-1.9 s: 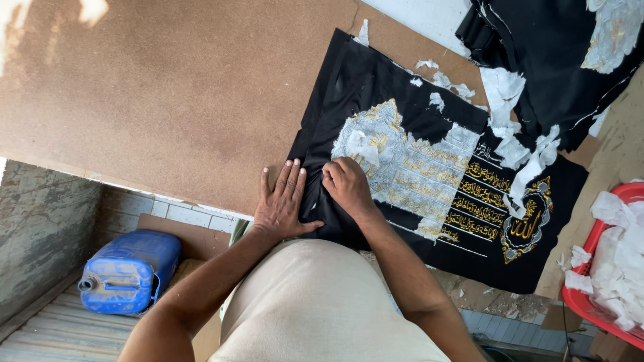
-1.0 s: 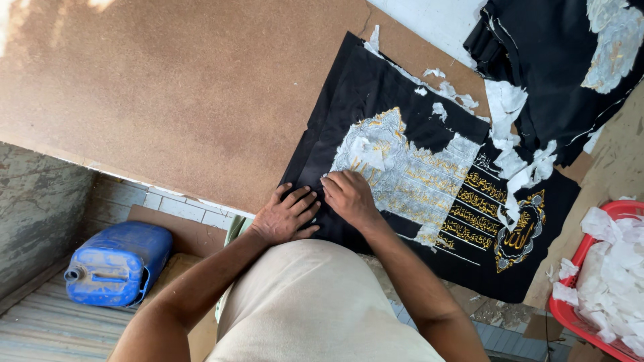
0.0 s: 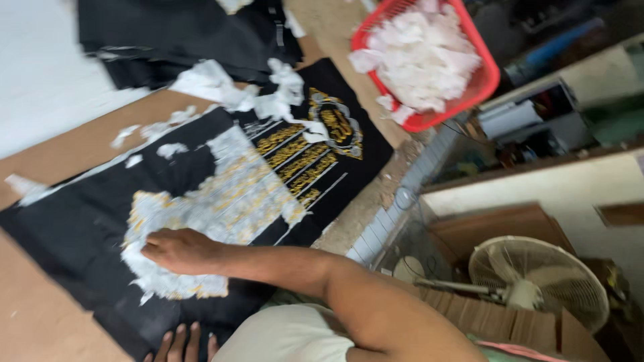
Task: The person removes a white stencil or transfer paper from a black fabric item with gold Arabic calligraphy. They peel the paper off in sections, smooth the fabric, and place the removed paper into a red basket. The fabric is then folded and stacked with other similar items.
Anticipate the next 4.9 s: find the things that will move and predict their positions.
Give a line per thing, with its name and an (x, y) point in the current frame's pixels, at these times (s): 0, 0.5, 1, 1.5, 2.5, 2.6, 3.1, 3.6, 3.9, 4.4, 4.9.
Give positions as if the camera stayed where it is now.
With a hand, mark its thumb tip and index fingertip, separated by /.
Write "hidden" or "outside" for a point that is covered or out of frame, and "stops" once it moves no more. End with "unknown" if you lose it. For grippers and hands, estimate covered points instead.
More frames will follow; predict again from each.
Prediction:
bunch of torn white paper: (247, 96) (247, 96) (247, 96) (247, 96) (247, 96) (247, 96) (247, 96) (247, 96) (247, 96) (258, 82) (242, 71)
left hand: (211, 326)/(193, 316) (210, 303)/(181, 291) (209, 294)/(169, 280) (208, 280)/(168, 275) (244, 182)/(189, 174) (243, 182)/(189, 174) (242, 182)/(188, 175) (242, 180)/(189, 171) (242, 180)/(191, 168) (243, 181)/(192, 171) (236, 172)/(195, 162)
right hand: (156, 255)/(149, 251) (146, 182)/(156, 180) (228, 241)/(232, 233) (289, 187)/(293, 181) (230, 172)/(216, 157) (223, 174)/(216, 163) (265, 96)/(269, 94) (216, 141)/(219, 132) (245, 117)/(247, 112) (266, 67)/(270, 54) (240, 68)/(247, 68)

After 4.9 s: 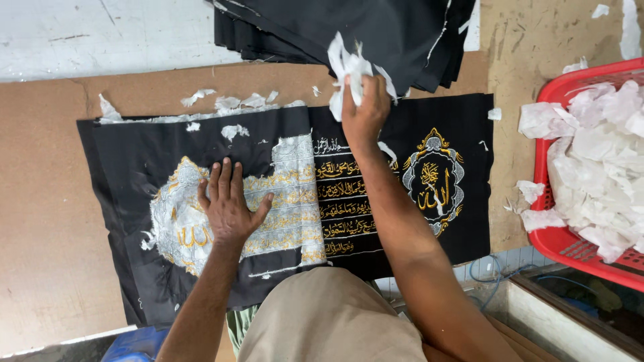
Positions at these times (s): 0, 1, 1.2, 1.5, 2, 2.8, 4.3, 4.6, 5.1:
black fabric panel with gold calligraphy: (217, 206) (217, 206) (217, 206) (217, 206) (217, 206) (231, 212) (385, 210) stops
bunch of torn white paper: (354, 78) (324, 255) (356, 249) (617, 199) hidden hidden hidden hidden hidden
small white paper scrap: hidden hidden hidden hidden hidden hidden (244, 283) (242, 269) (253, 263)
left hand: (271, 191)/(236, 162) (326, 241)/(329, 231) (306, 248)/(305, 232) (263, 244)/(255, 235) (294, 268)/(258, 252) (143, 288)/(133, 292) (204, 306)/(167, 274) (205, 308)/(165, 273) (213, 285)/(178, 250)
right hand: (347, 79)/(355, 82) (330, 262)/(335, 233) (360, 248)/(368, 231) outside (356, 238)/(362, 208) (388, 244)/(395, 241) (222, 290)/(220, 294) (246, 256)/(249, 256) (256, 261)/(265, 261)

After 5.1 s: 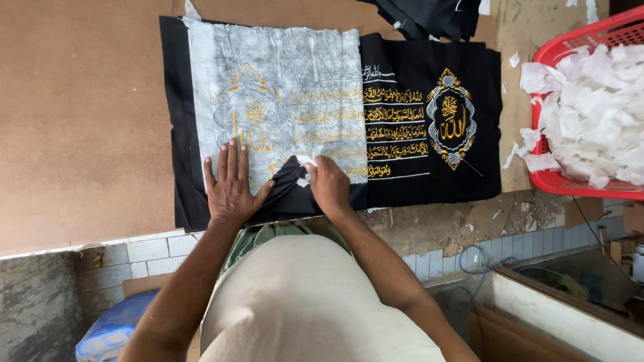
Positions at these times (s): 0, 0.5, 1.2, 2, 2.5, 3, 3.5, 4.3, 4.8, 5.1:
small white paper scrap: (309, 167) (358, 158) (381, 185) (357, 205) (344, 215) hidden hidden hidden (338, 204) hidden
left hand: (273, 182)/(243, 145) (271, 179)/(241, 147) (288, 185)/(274, 151) (300, 205)/(283, 158) stops
right hand: (312, 164)/(320, 165) (324, 175)/(358, 153) (351, 185)/(350, 182) (298, 194)/(304, 182) (339, 168)/(344, 172) (291, 193)/(300, 188) (326, 184)/(336, 168) (299, 188)/(302, 179) (330, 169)/(335, 171) (312, 194)/(314, 181)

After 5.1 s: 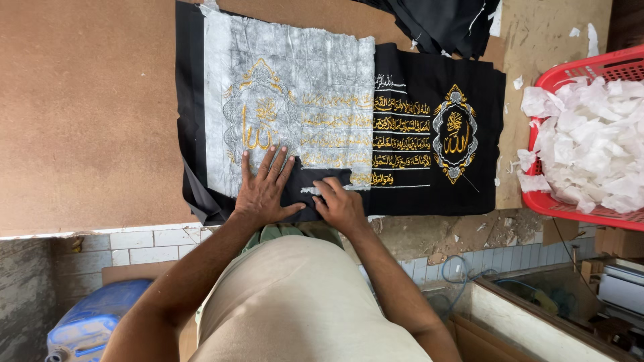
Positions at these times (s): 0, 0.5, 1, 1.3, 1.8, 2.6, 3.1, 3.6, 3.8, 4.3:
right hand: (317, 197)/(320, 185) (324, 195)/(326, 184) (321, 190)/(325, 191) (351, 180)/(354, 173) (325, 191)/(331, 191) (384, 187)/(392, 186) (332, 196)/(338, 189) (383, 183)/(388, 179) (340, 195)/(344, 190) (482, 182)/(480, 182)

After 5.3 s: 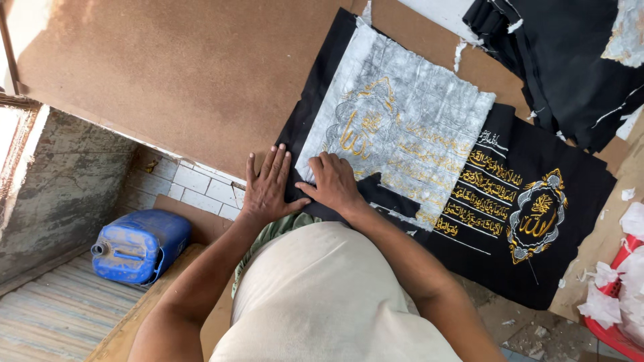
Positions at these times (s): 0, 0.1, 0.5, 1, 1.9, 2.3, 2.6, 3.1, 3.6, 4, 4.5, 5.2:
long white paper strip: (335, 93) (333, 90) (334, 97) (346, 89) (355, 67) (362, 55) (372, 48) (473, 72) (516, 170) stops
left hand: (310, 203)/(285, 154) (308, 202)/(284, 154) (305, 199)/(283, 148) (302, 203)/(293, 156) (317, 178)/(307, 150) (330, 154)/(322, 108) (339, 137)/(327, 108) (352, 108)/(341, 65) (362, 102)/(350, 46) (358, 102)/(346, 40) (356, 102)/(343, 41) (383, 95)/(375, 46)
right hand: (301, 182)/(314, 168) (299, 173)/(309, 170) (329, 146)/(338, 148) (338, 131)/(346, 129) (341, 106)/(376, 75) (362, 69)/(366, 75) (379, 56)/(413, 34) (468, 70)/(477, 73) (457, 99)/(491, 91) (348, 71)/(366, 51) (444, 65)/(453, 72) (465, 90)/(473, 100)

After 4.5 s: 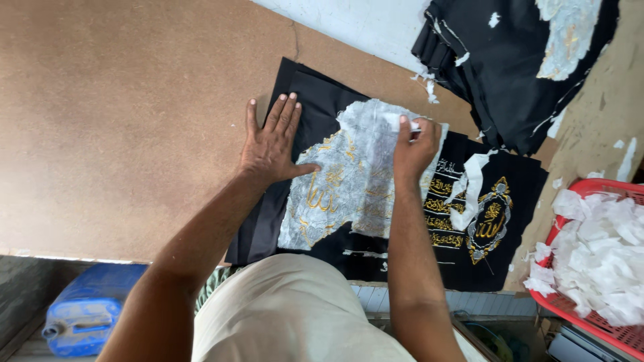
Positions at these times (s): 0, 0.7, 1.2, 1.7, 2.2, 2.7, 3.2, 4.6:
wide torn white paper piece: (397, 116) (397, 116) (405, 121) (462, 151) (459, 141) stops
left hand: (319, 172)/(293, 104) (345, 153)/(327, 99) (346, 153)/(328, 97) (347, 155)/(327, 99) (347, 155)/(328, 98) (349, 156)/(329, 97) (348, 157)/(329, 97) (351, 158)/(335, 98)
right hand: (401, 117)/(411, 123) (422, 130)/(430, 138) (336, 126)/(350, 119) (496, 143)/(510, 149) (350, 135)/(364, 130) (470, 136)/(471, 146) (370, 131)/(378, 132) (410, 135)/(419, 140)

